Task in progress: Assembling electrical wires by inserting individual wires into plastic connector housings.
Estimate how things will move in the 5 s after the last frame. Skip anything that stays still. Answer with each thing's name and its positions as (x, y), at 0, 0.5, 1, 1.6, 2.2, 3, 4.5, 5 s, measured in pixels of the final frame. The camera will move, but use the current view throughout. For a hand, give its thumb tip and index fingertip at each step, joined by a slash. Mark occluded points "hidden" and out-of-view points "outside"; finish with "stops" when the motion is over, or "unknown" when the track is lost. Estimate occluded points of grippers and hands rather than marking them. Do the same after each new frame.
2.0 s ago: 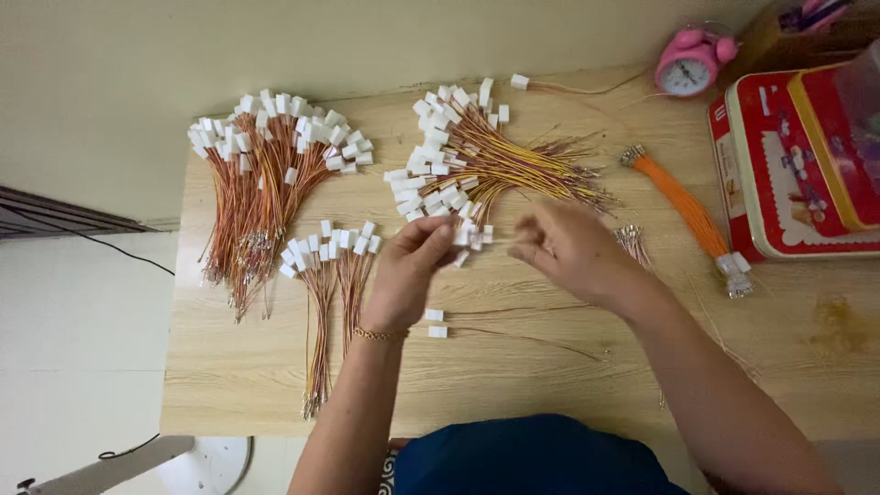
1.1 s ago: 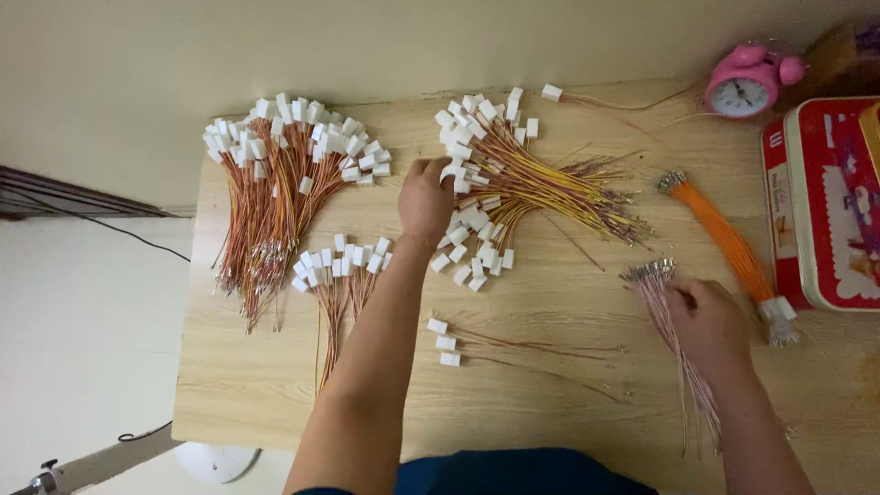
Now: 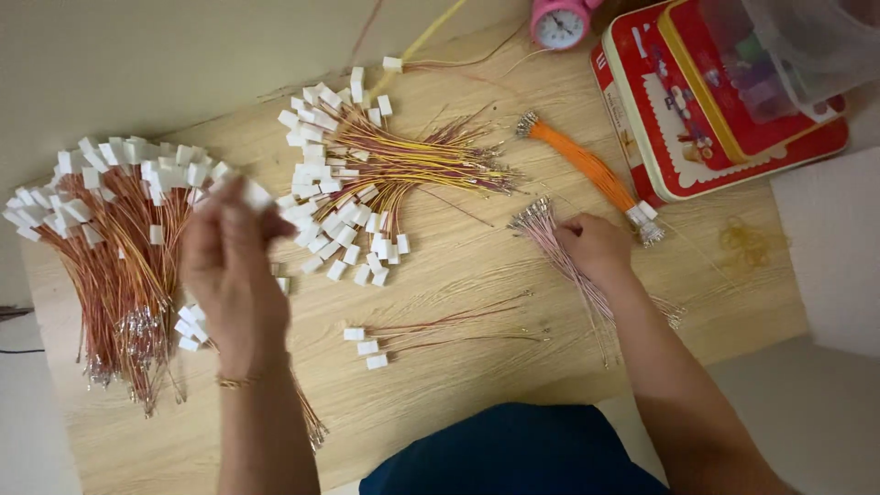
white connector with wires: (256, 195) (338, 273) (331, 268) (342, 270) (351, 274) (363, 290) (355, 335) (355, 335)
pink wire with metal terminals: hidden (555, 218) (501, 198) (381, 292) (376, 287) (386, 292) hidden hidden
left hand: (236, 203)/(245, 178) (325, 288)/(325, 264) (326, 288)/(327, 258) (313, 278)/(335, 269) (312, 278)/(343, 275) (338, 277)/(356, 279) (286, 154)/(280, 115) (267, 130)/(263, 109)
right hand: (556, 231)/(567, 233) (562, 215)/(568, 213) (519, 196)/(522, 202) (400, 296)/(392, 288) (397, 275)/(396, 285) (380, 297)/(390, 303) (560, 243)/(562, 239) (563, 236)/(569, 231)

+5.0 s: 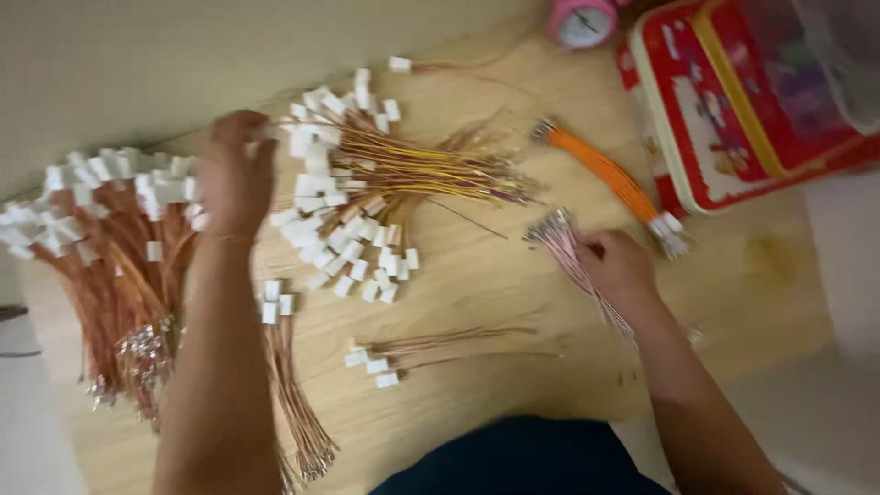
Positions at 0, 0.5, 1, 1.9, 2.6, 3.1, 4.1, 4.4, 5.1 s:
white connector with wires: (264, 132) (268, 269) (351, 303) (350, 340) (374, 339) (382, 342) (354, 344) stops
pink wire with metal terminals: hidden (589, 243) (642, 222) (400, 353) (400, 360) (409, 341) hidden hidden hidden
left hand: (266, 145)/(261, 123) (261, 279)/(252, 248) (337, 327)/(335, 285) (330, 353)/(338, 313) (354, 347)/(362, 313) (364, 340)/(372, 308) (314, 237)/(313, 219) (336, 170)/(342, 131) (321, 153)/(314, 128)
right hand: (580, 254)/(586, 248) (593, 250)/(596, 250) (658, 229)/(659, 228) (414, 346)/(416, 356) (415, 347)/(422, 364) (410, 347)/(416, 353) (539, 281)/(534, 273) (600, 267)/(604, 258) (580, 238)/(583, 238)

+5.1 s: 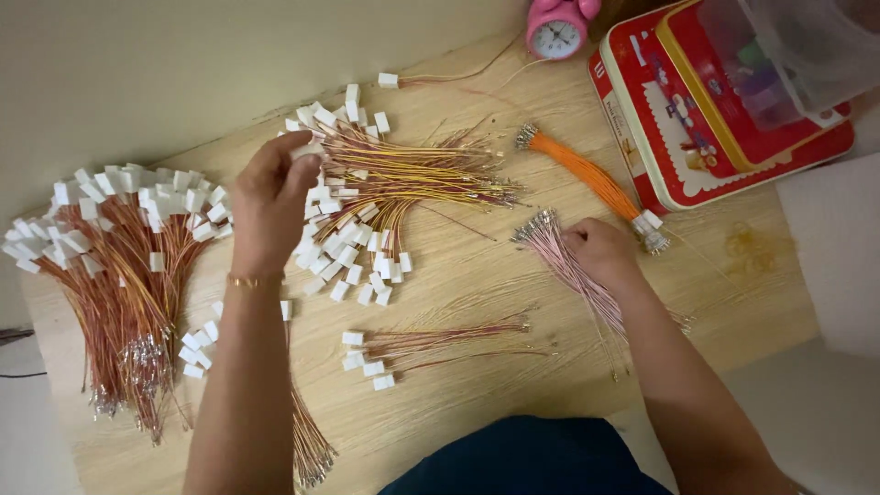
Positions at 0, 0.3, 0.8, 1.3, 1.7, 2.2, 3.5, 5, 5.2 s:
white connector with wires: (305, 148) (248, 187) (241, 251) (272, 284) (330, 279) (351, 292) (367, 301) (354, 338) (354, 338)
pink wire with metal terminals: hidden hidden (570, 239) (612, 213) (563, 251) (382, 316) (393, 311) hidden hidden
left hand: (313, 156)/(306, 133) (240, 198)/(224, 171) (215, 277)/(205, 246) (266, 310)/(247, 286) (311, 310)/(297, 271) (324, 326)/(324, 282) (348, 328)/(350, 290) (295, 155)/(298, 135) (312, 159)/(301, 140)
right hand: (567, 237)/(571, 238) (562, 242)/(570, 239) (574, 246)/(577, 241) (620, 235)/(619, 222) (586, 256)/(593, 248) (399, 311)/(405, 311) (388, 313)/(388, 280) (556, 246)/(563, 241) (578, 230)/(582, 225)

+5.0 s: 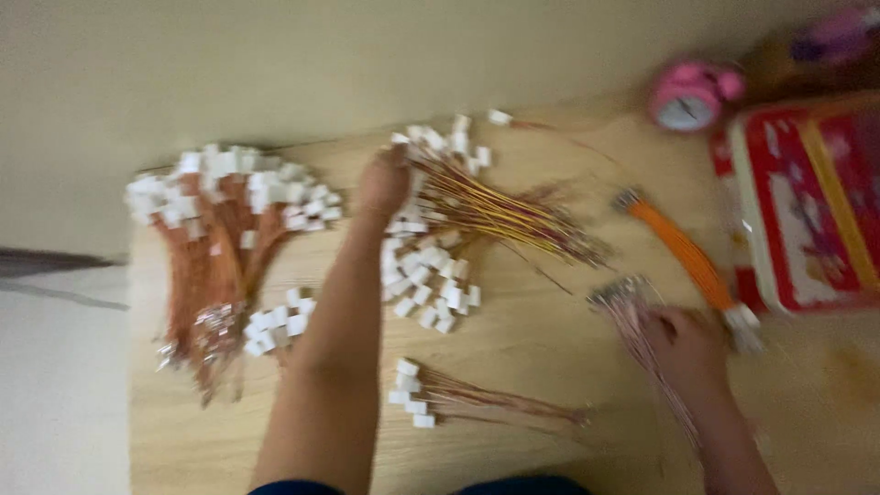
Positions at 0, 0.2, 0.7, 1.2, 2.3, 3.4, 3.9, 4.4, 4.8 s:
white connector with wires: hidden (400, 154) (411, 165) (397, 214) (432, 369) (469, 385) (474, 381) (398, 378) (407, 376)
pink wire with metal terminals: hidden (665, 296) (677, 289) (687, 288) (484, 388) (500, 381) (504, 373) hidden hidden
left hand: (394, 167)/(400, 148) (407, 173)/(400, 152) (407, 175)/(406, 162) (399, 232)/(385, 203) (402, 368)/(422, 341) (438, 358)/(455, 329) (451, 358)/(459, 331) (390, 373)/(391, 366) (366, 228)/(370, 224)
right hand: (646, 321)/(653, 317) (675, 311)/(680, 305) (677, 297)/(678, 296) (702, 305)/(713, 299) (512, 383)/(516, 389) (524, 385)/(521, 408) (507, 390)/(516, 385) (519, 400)/(518, 400) (620, 325)/(615, 317)

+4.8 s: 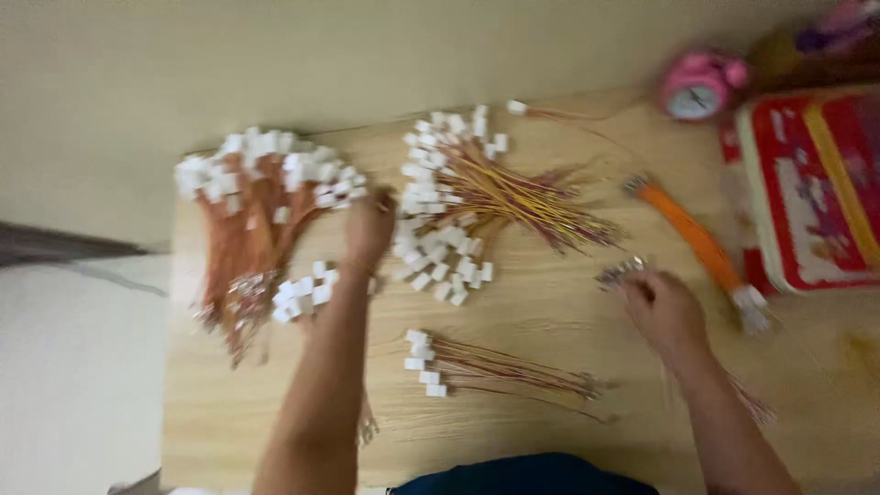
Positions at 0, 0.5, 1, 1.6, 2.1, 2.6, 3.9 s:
white connector with wires: hidden (413, 150) (398, 125) (456, 252) (450, 277) (457, 291) (442, 311)
pink wire with metal terminals: hidden hidden (672, 278) (558, 274) (496, 301) (500, 303) (488, 310)
left hand: (389, 202)/(392, 200) (408, 158)/(415, 144) (402, 127)/(407, 110) (440, 255)/(446, 221) (422, 283)/(432, 257) (432, 293)/(443, 261) (425, 307)/(436, 286)
right hand: (629, 290)/(625, 286) (678, 288)/(689, 285) (682, 272)/(690, 280) (574, 288)/(573, 285) (516, 307)/(518, 302) (529, 295)/(528, 306) (524, 320)/(520, 310)

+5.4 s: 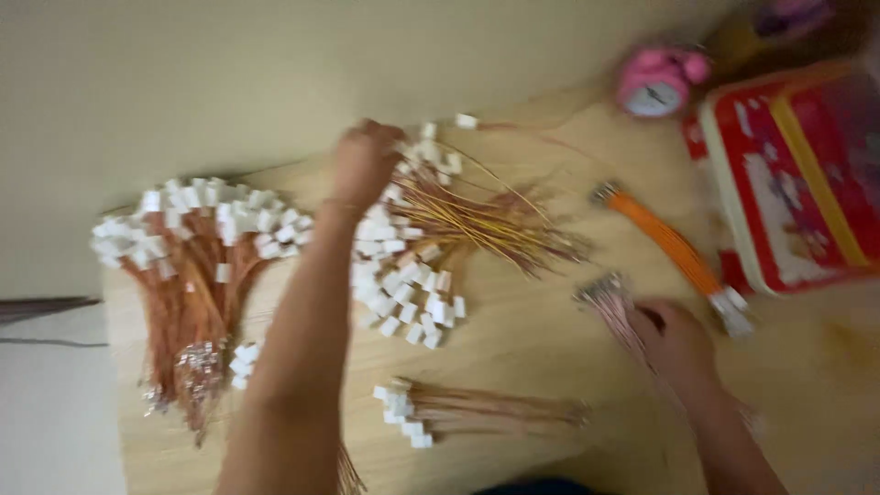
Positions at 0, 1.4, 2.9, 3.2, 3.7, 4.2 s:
white connector with wires: (401, 144) (413, 379) (428, 383) (429, 410) (438, 404) (411, 382)
pink wire with metal terminals: hidden (513, 393) (456, 433) (465, 414) (466, 413) (455, 385)
left hand: (394, 152)/(400, 136) (397, 393)/(403, 349) (408, 393)/(421, 357) (417, 404)/(428, 367) (425, 393)/(432, 359) (401, 383)/(407, 360)
right hand: (630, 318)/(638, 311) (540, 401)/(535, 394) (465, 428)/(476, 437) (474, 423)/(480, 434) (466, 428)/(478, 440) (479, 393)/(476, 367)

